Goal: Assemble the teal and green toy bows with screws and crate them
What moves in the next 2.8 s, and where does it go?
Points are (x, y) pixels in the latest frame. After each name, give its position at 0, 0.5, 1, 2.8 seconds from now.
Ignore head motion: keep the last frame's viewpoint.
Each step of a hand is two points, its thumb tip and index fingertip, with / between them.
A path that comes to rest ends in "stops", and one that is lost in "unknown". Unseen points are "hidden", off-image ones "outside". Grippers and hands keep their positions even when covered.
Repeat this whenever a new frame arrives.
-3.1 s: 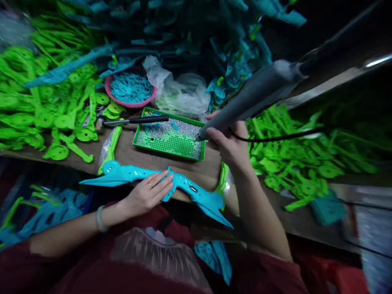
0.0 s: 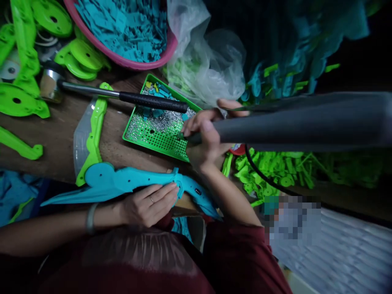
grey electric screwdriver: (288, 127) (281, 290) (322, 242) (296, 207)
left hand: (168, 208)/(178, 197) (167, 206)/(175, 198) (168, 207)/(176, 199) (166, 208)/(171, 204)
right hand: (215, 119)/(216, 117) (200, 239)/(210, 229) (222, 237)/(219, 206) (181, 168)/(193, 154)

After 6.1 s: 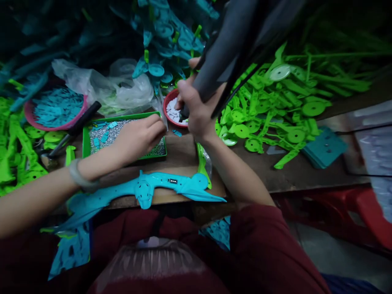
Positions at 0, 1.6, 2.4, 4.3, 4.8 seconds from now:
grey electric screwdriver: (224, 51) (182, 94) (213, 65) hidden (222, 187)
teal and green toy bow: (145, 187) (130, 206) (147, 190) (146, 190) (136, 197)
left hand: (165, 136)/(164, 136) (128, 176)/(119, 180) (169, 179)/(170, 180) (168, 191)/(171, 188) (172, 237)/(171, 233)
right hand: (187, 74)/(196, 61) (103, 74)/(108, 61) (180, 83)/(187, 58) unknown

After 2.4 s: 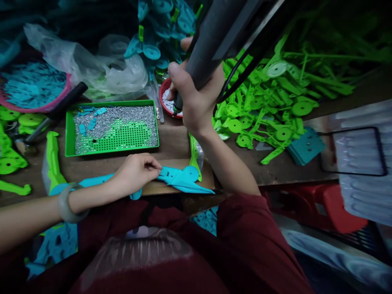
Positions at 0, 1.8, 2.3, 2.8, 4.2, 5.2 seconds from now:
grey electric screwdriver: (211, 41) hidden (211, 175) (198, 108) (122, 70) outside
teal and green toy bow: (136, 181) (136, 181) (125, 187) (118, 192) (118, 188) (119, 184)
left hand: (159, 171)/(160, 172) (158, 182)/(160, 179) (160, 226)/(159, 223) (173, 208)/(176, 208) (174, 199)/(182, 201) (176, 200)/(183, 199)

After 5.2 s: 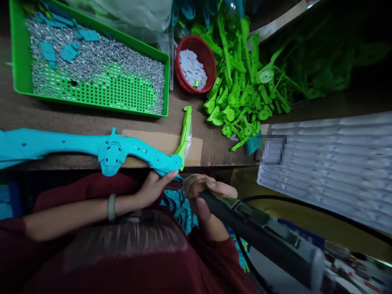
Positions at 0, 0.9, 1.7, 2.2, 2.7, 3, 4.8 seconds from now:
grey electric screwdriver: (260, 233) outside (252, 120) (283, 174) (261, 162) hidden (317, 61)
teal and green toy bow: (112, 151) (123, 151) (123, 151) (114, 147) (110, 140) stops
left hand: (177, 171)/(178, 172) (184, 178)/(183, 185) (189, 175)/(184, 188) (191, 172)/(184, 190) (195, 194)/(182, 205) (178, 156)/(179, 147) (187, 63)/(184, 65)
right hand: (197, 200)/(202, 190) (94, 32)/(109, 12) unknown

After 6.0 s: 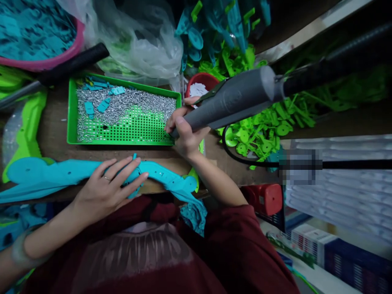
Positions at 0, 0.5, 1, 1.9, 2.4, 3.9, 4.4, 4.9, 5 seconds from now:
grey electric screwdriver: (227, 102) (308, 165) (273, 232) outside hidden hidden (232, 114) (227, 111) (235, 145)
teal and green toy bow: (132, 173) (136, 175) (136, 175) (136, 179) (136, 179) (136, 171) (140, 173) stops
left hand: (136, 188)/(148, 175) (142, 188)/(152, 174) (143, 188)/(151, 174) (171, 211)/(178, 205) (179, 222)/(192, 220) (147, 186)/(156, 167) (155, 184)/(162, 169) (154, 190)/(155, 167) (152, 190)/(155, 169)
right hand: (177, 118)/(181, 105) (237, 161)/(256, 133) (202, 204)/(198, 183) outside/(265, 285) unknown

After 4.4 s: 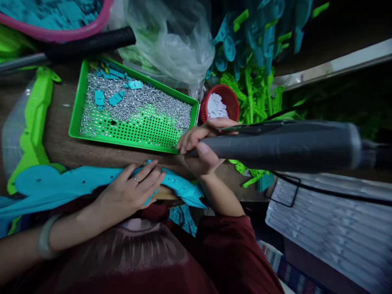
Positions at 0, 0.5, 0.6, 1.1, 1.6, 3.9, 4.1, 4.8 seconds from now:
grey electric screwdriver: (276, 147) (275, 146) (293, 196) (252, 254) (238, 129) hidden hidden hidden
teal and green toy bow: (144, 180) (144, 179) (145, 180) (141, 180) (138, 180) (26, 226) (44, 235) (72, 273)
left hand: (156, 191)/(165, 175) (153, 197)/(159, 173) (151, 196)/(158, 175) (148, 195)/(158, 174) (150, 193)/(159, 176) (40, 227)/(50, 231) (45, 228)/(56, 229) (34, 252)/(69, 218)
right hand: (202, 139)/(202, 130) (203, 145)/(208, 127) (228, 186)/(249, 163) (175, 211)/(186, 198) (170, 136)/(181, 115) outside outside outside

